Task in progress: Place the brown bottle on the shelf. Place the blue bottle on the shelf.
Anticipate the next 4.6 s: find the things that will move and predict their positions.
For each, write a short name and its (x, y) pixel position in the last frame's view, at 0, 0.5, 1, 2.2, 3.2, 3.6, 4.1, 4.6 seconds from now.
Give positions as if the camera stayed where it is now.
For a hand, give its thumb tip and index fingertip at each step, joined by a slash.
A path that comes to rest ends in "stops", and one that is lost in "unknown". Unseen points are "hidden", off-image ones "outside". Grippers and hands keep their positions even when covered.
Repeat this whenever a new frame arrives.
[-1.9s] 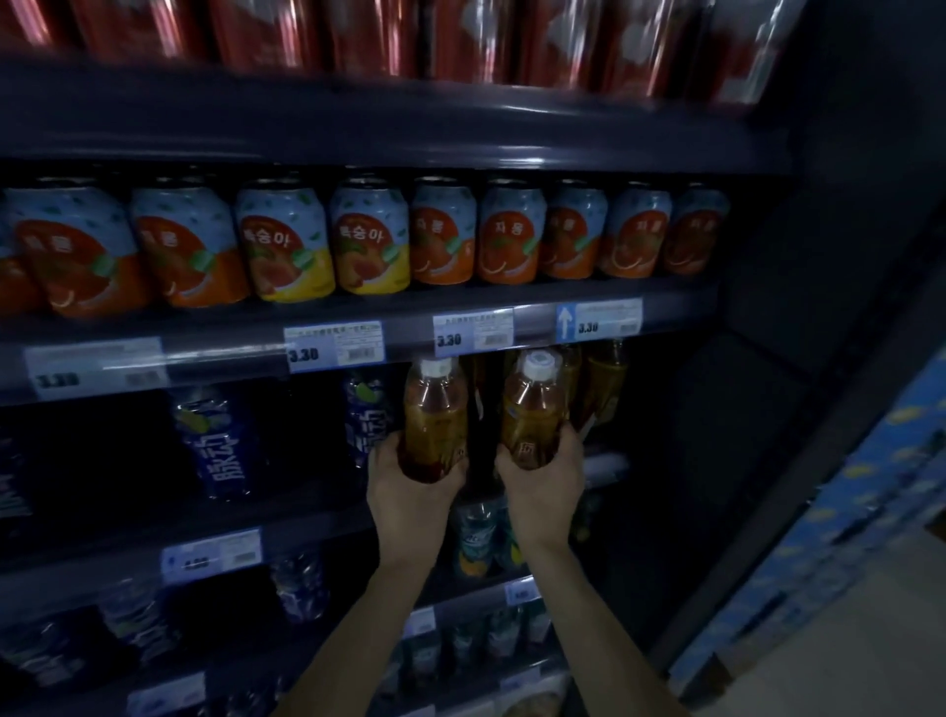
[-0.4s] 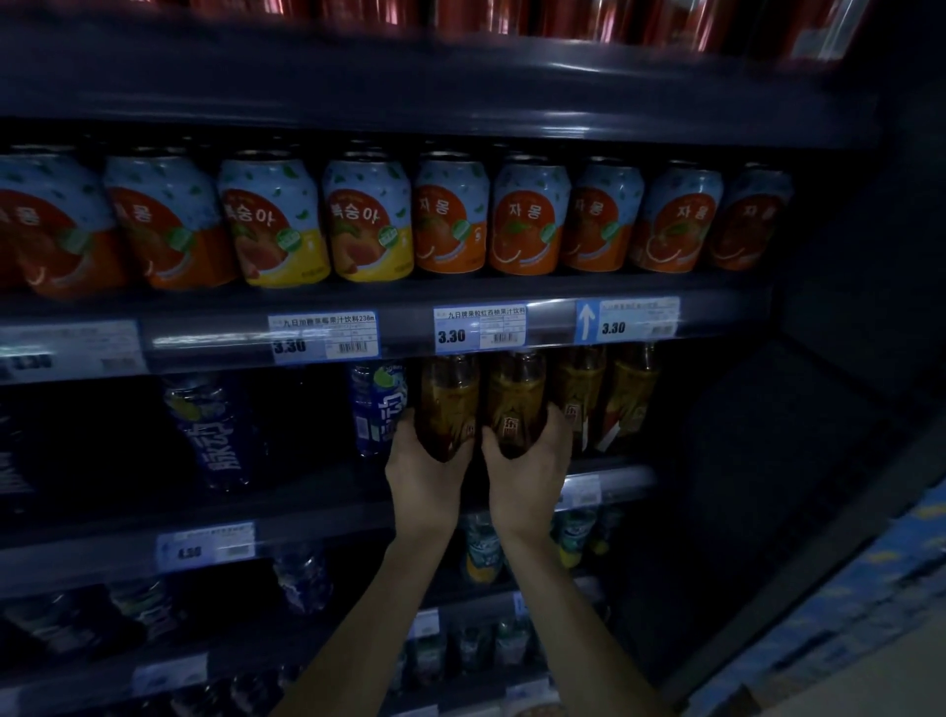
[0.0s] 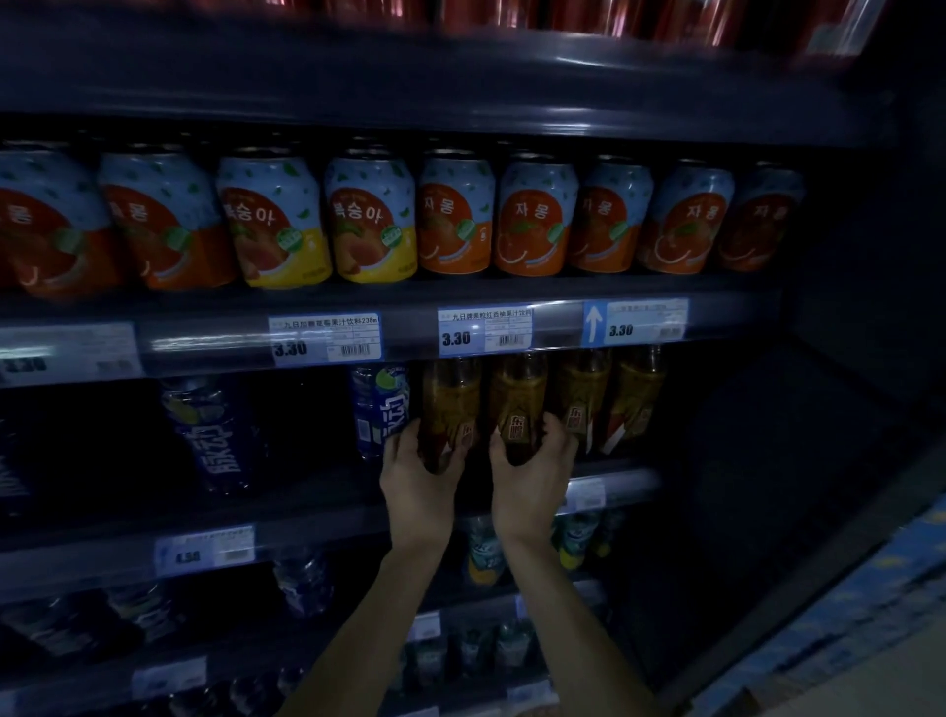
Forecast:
blue bottle with yellow fruit label: hidden hidden outside outside (10, 438) (18, 439) (20, 440) (50, 447)
blue bottle with yellow fruit label: (211, 436) (211, 436) (211, 436) (211, 436) (210, 425) (224, 423) (205, 425) (158, 437)
left hand: (463, 448)/(426, 418) (454, 448)/(421, 422) (453, 446)/(425, 420) (335, 458)/(299, 435) (11, 469)/outside (23, 468)/outside (40, 470)/outside (55, 476)/(5, 451)
right hand: (498, 429)/(543, 411) (497, 431)/(542, 414) (499, 431)/(541, 414) (399, 448)/(438, 425) (167, 461)/(244, 425) (191, 455)/(261, 427) (176, 457)/(246, 429) (124, 474)/(214, 434)

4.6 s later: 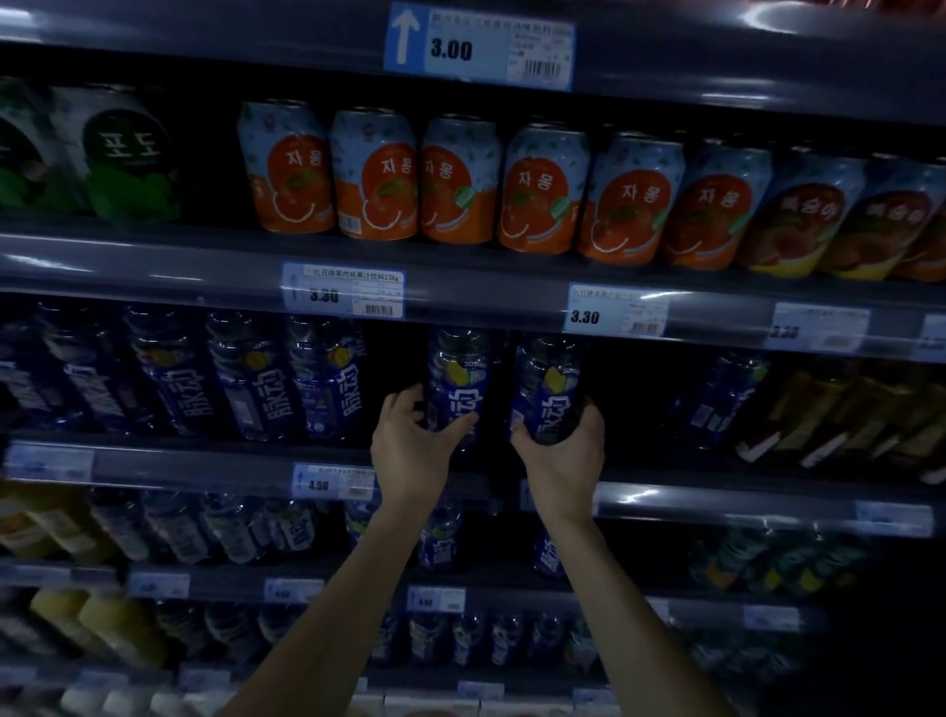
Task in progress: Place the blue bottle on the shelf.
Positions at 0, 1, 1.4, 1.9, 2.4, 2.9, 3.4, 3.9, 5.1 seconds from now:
blue bottle with yellow fruit label: (457, 384) (461, 389) (471, 402) stops
blue bottle with yellow fruit label: (548, 390) (532, 394) (521, 396) stops
blue bottle with lime label: (723, 399) (723, 399) (723, 399) (728, 395) (720, 390) (717, 394) (710, 428) (676, 450) (488, 592)
left hand: (474, 409)/(415, 382) (480, 436)/(430, 394) (546, 469)/(507, 432) (656, 488)/(622, 442) (654, 489)/(619, 455) (652, 486)/(619, 454) (630, 490)/(596, 456) (590, 512)/(553, 474) (424, 604)/(402, 571)
right hand: (515, 417)/(573, 395) (511, 429)/(560, 403) (606, 427)/(640, 407) (695, 415)/(747, 398) (687, 414)/(739, 399) (681, 418)/(720, 398) (671, 458)/(724, 420) (632, 498)/(690, 462) (461, 627)/(502, 603)

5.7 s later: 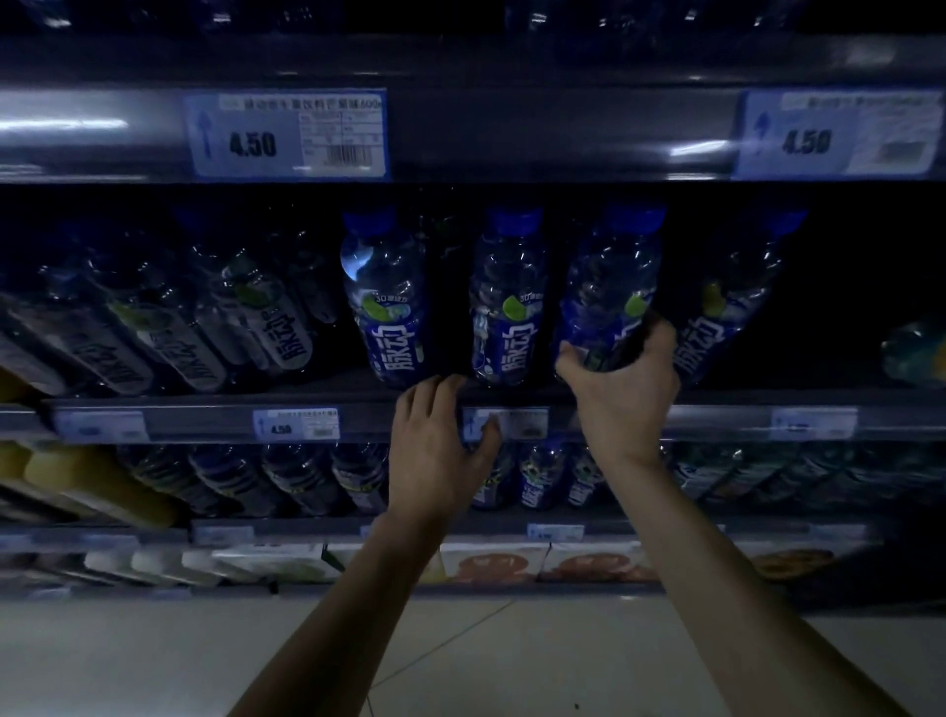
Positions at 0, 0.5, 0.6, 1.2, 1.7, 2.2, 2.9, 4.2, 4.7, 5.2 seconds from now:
blue bottle with lime label: (386, 299) (386, 299) (386, 299) (386, 299) (383, 292) (418, 298) (440, 301) stops
left hand: (491, 418)/(461, 378) (489, 416)/(466, 379) (487, 417)/(467, 381) (412, 363)/(362, 332) (423, 352)/(384, 329) (452, 354)/(404, 327) (499, 404)/(455, 362) (622, 444)/(608, 386) (656, 447)/(656, 394) (660, 377)/(645, 353)
right hand: (562, 344)/(618, 321) (558, 333)/(614, 313) (558, 333)/(616, 311) (527, 375)/(565, 352) (489, 349)/(535, 324) (491, 352)/(536, 334) (578, 360)/(643, 333) (671, 365)/(745, 345) (661, 330)/(743, 302) (667, 338)/(733, 314)

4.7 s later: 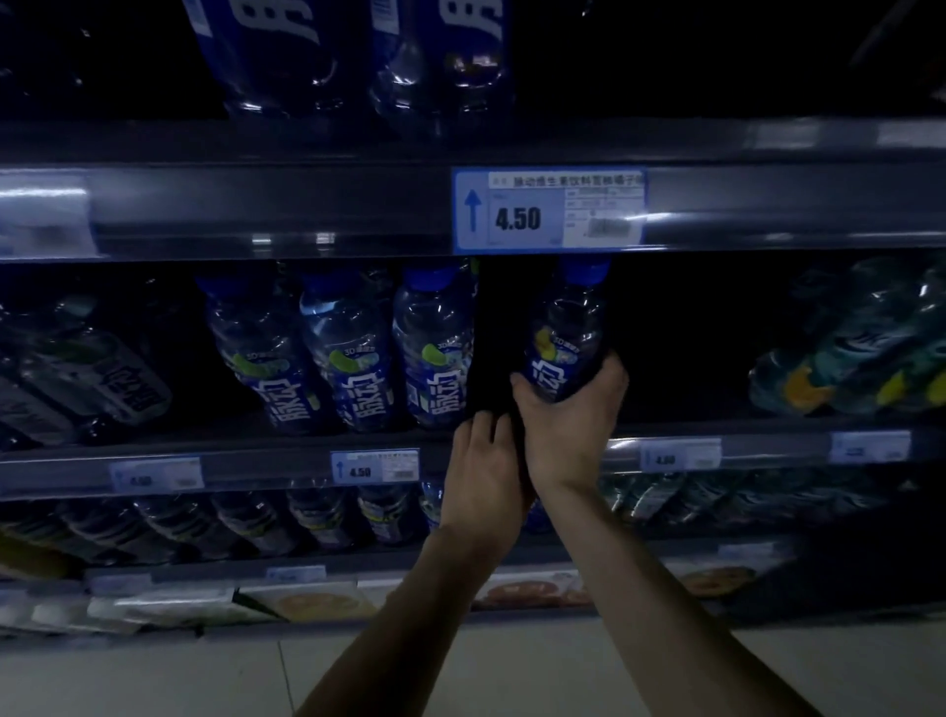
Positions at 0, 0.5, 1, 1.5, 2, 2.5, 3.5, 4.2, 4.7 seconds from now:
blue bottle with yellow fruit label: (566, 333) (569, 340) (562, 407) (729, 129) hidden outside outside outside outside
left hand: (517, 488)/(514, 435) (510, 421)/(500, 396) (481, 427)/(452, 381) (488, 274)/(451, 209) (525, 205)/(471, 125) (522, 207)/(473, 142) (506, 219)/(468, 138) (506, 232)/(465, 139) (510, 233)/(467, 138)
right hand: (514, 372)/(594, 343) (517, 381)/(581, 356) (508, 456)/(585, 400) (552, 338)/(716, 222) outside outside outside outside outside

